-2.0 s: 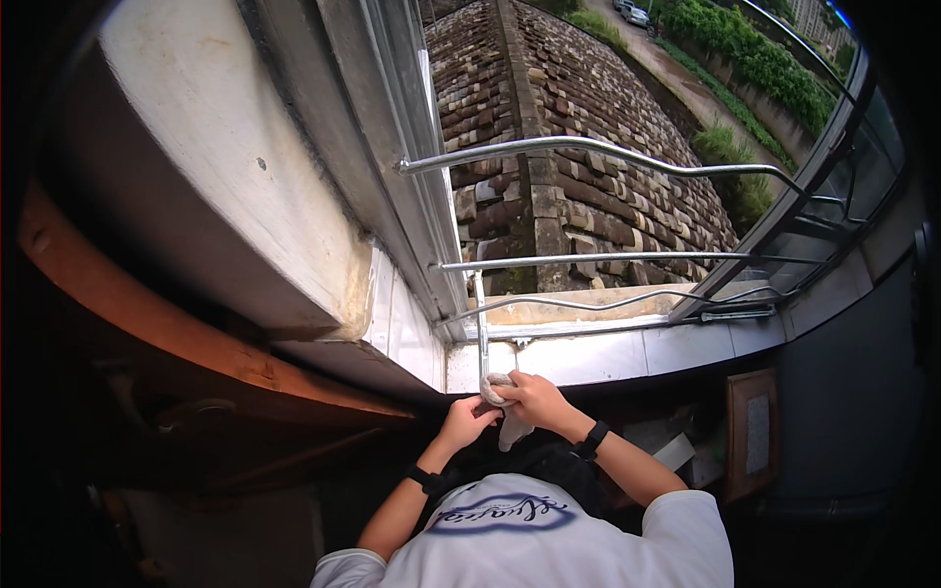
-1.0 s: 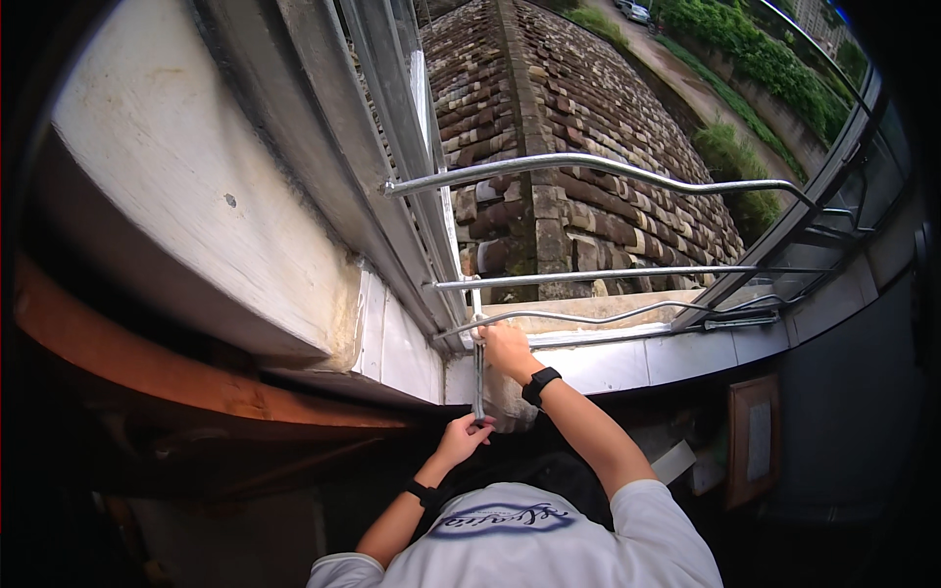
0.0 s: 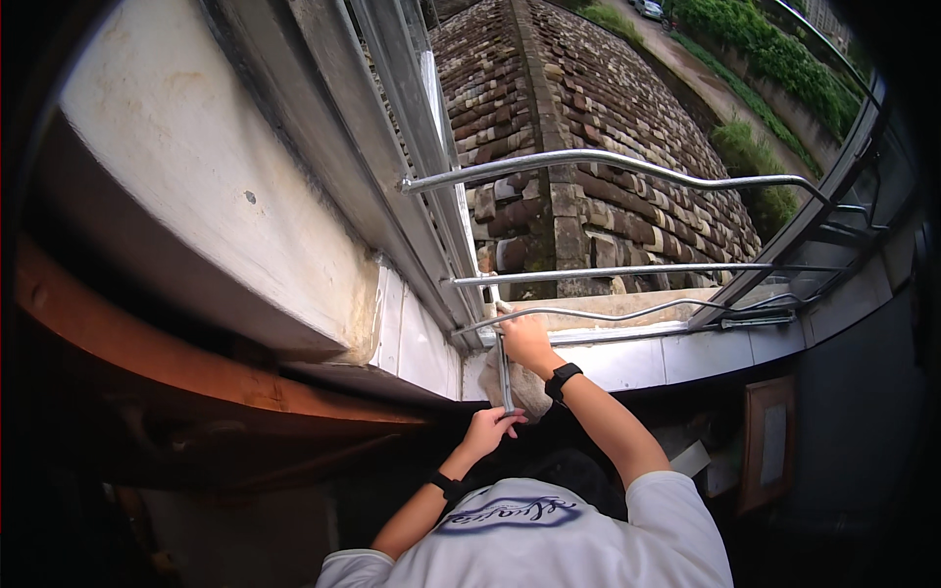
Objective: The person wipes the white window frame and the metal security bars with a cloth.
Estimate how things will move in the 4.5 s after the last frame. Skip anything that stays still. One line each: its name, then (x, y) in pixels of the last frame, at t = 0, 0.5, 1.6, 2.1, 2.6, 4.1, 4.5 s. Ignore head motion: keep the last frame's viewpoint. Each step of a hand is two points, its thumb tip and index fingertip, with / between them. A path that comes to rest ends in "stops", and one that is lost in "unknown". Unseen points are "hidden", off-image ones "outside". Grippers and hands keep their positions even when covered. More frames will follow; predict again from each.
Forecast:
off-white cleaning cloth: (513, 382) (508, 379) (505, 395) (523, 427) (521, 395) (516, 386) (525, 427)
left hand: (513, 418)/(520, 413) (509, 424)/(516, 418) (506, 431)/(511, 408) (504, 430)/(509, 406) (497, 429)/(499, 410) stops
right hand: (508, 332)/(501, 322) (512, 387)/(503, 365) (515, 394)/(500, 379) (528, 412)/(508, 400) (512, 359)/(500, 348) (521, 381)/(505, 367) (531, 413)/(511, 406)

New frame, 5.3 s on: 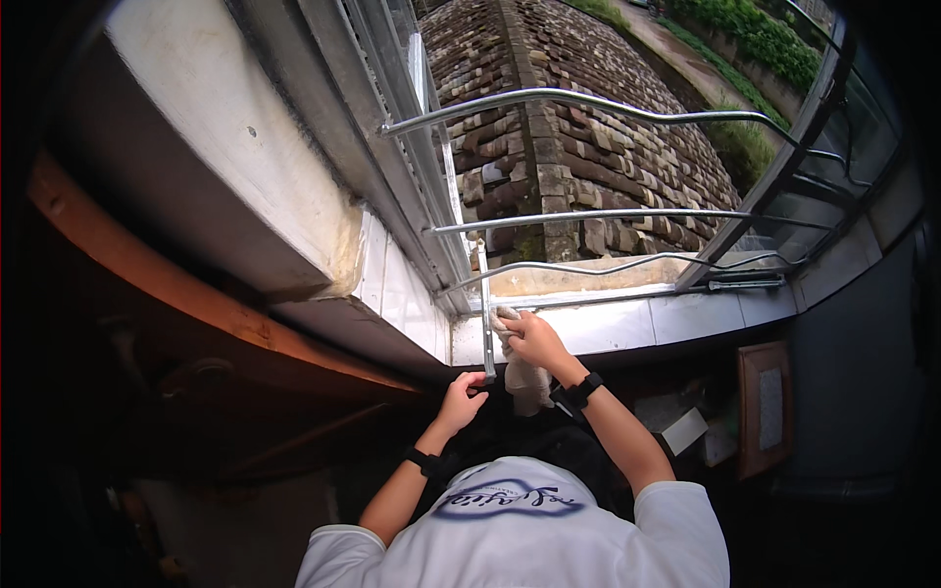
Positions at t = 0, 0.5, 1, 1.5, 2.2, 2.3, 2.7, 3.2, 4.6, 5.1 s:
off-white cleaning cloth: (522, 370) (507, 384) (525, 370) (528, 386) (543, 404) (546, 404) (547, 407) (548, 405) (552, 404) (556, 407)
metal window stay arm: (485, 309) (484, 310) (501, 299) (505, 300) (516, 300) (515, 299) (514, 297) (512, 292) (503, 287) (503, 291)
metal-framed glass window sash: (421, 103) (421, 103) (421, 103) (421, 103) (421, 103) (421, 103) (417, 97) (406, 99) (375, 89) (371, 92)
left hand: (486, 392)/(488, 375) (483, 390)/(489, 374) (499, 377)/(512, 344) (502, 387)/(519, 355) (541, 377)/(547, 356) (541, 374)/(545, 356) (544, 335)/(541, 352) (543, 328)/(542, 342) (537, 322)/(536, 335) (537, 330)/(537, 345)
right hand: (514, 338)/(500, 327) (518, 387)/(494, 374) (536, 383)/(529, 370) (541, 388)/(530, 376) (556, 409)/(542, 400) (558, 410)/(545, 402) (559, 412)/(547, 404) (560, 411)/(549, 402) (562, 410)/(551, 402) (567, 413)/(557, 405)

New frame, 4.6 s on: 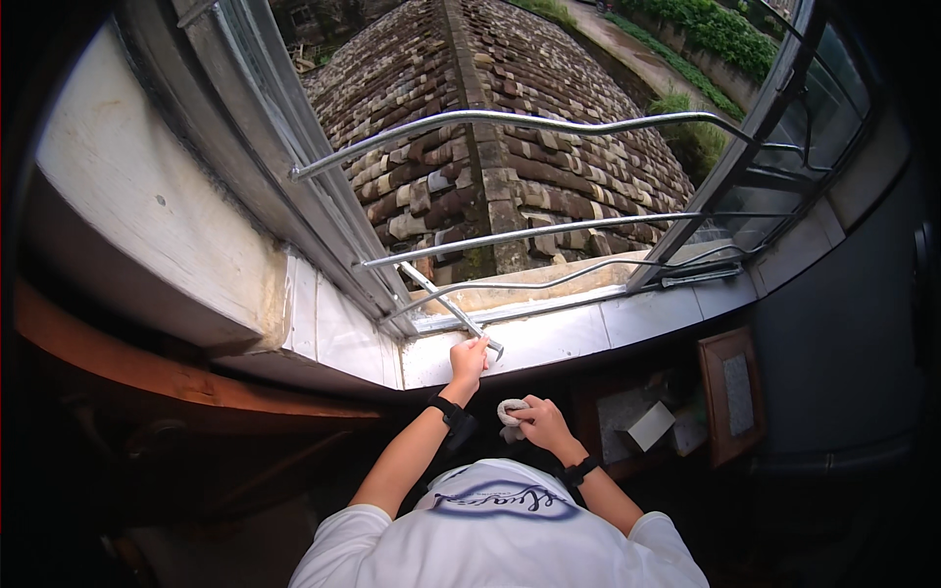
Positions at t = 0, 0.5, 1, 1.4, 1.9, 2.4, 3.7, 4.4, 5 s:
off-white cleaning cloth: (510, 417) (516, 420) (517, 421) (506, 422) (487, 411) (438, 356) (434, 383) (459, 367) (421, 357)
left hand: (487, 336)/(487, 350) (488, 344)/(489, 359) (490, 346)/(489, 365) (490, 345)/(489, 361) (436, 387)/(441, 398) (404, 407)/(412, 414) (321, 392)/(326, 373) (318, 387)/(325, 371) (336, 374)/(339, 359)
right hand: (521, 422)/(510, 415) (527, 424)/(516, 417) (528, 425)/(517, 418) (519, 428)/(506, 421) (498, 410)/(484, 395) (420, 362)/(423, 341) (437, 389)/(438, 377) (457, 374)/(460, 363) (425, 365)/(429, 364)

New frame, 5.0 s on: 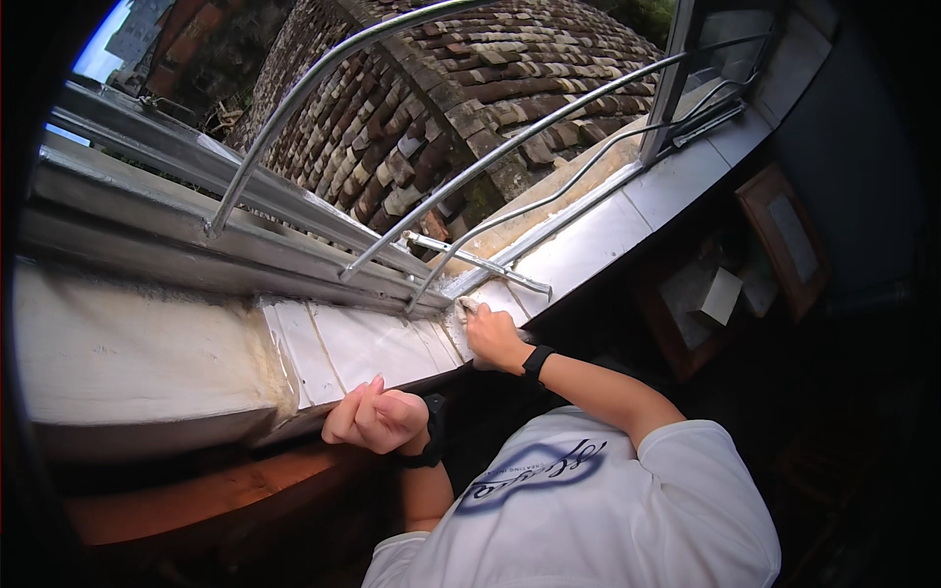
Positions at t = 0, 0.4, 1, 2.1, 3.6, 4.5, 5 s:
off-white cleaning cloth: (466, 323) (508, 322) (529, 310) (591, 221) (568, 269) (605, 251) (614, 256)
right hand: (474, 329)/(477, 326) (506, 315)/(509, 304) (527, 331)/(530, 311) (610, 235)/(594, 197) (558, 281)/(537, 270) (590, 261)/(572, 243) (601, 274)/(579, 255)

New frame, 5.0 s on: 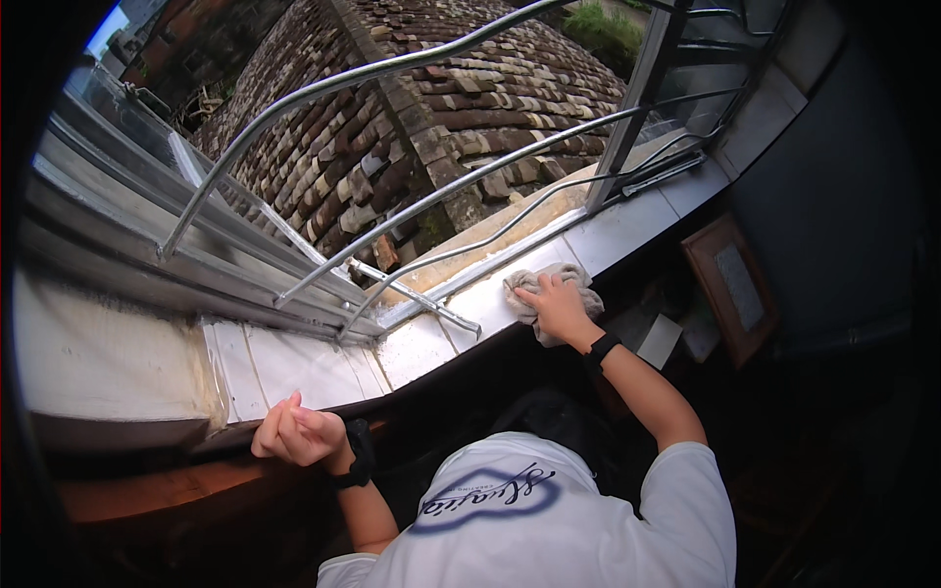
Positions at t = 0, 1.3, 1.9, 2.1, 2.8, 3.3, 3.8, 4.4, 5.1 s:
off-white cleaning cloth: (550, 298) (584, 265) (506, 314) (555, 284) (599, 257) (609, 261) (613, 263) (634, 242) (648, 231)
right hand: (536, 314)/(516, 295) (574, 259)/(566, 241) (494, 319)/(483, 297) (544, 281)/(544, 260) (592, 241)/(597, 225) (594, 240)/(604, 223) (588, 247)/(594, 235) (616, 231)/(619, 211) (643, 211)/(650, 190)

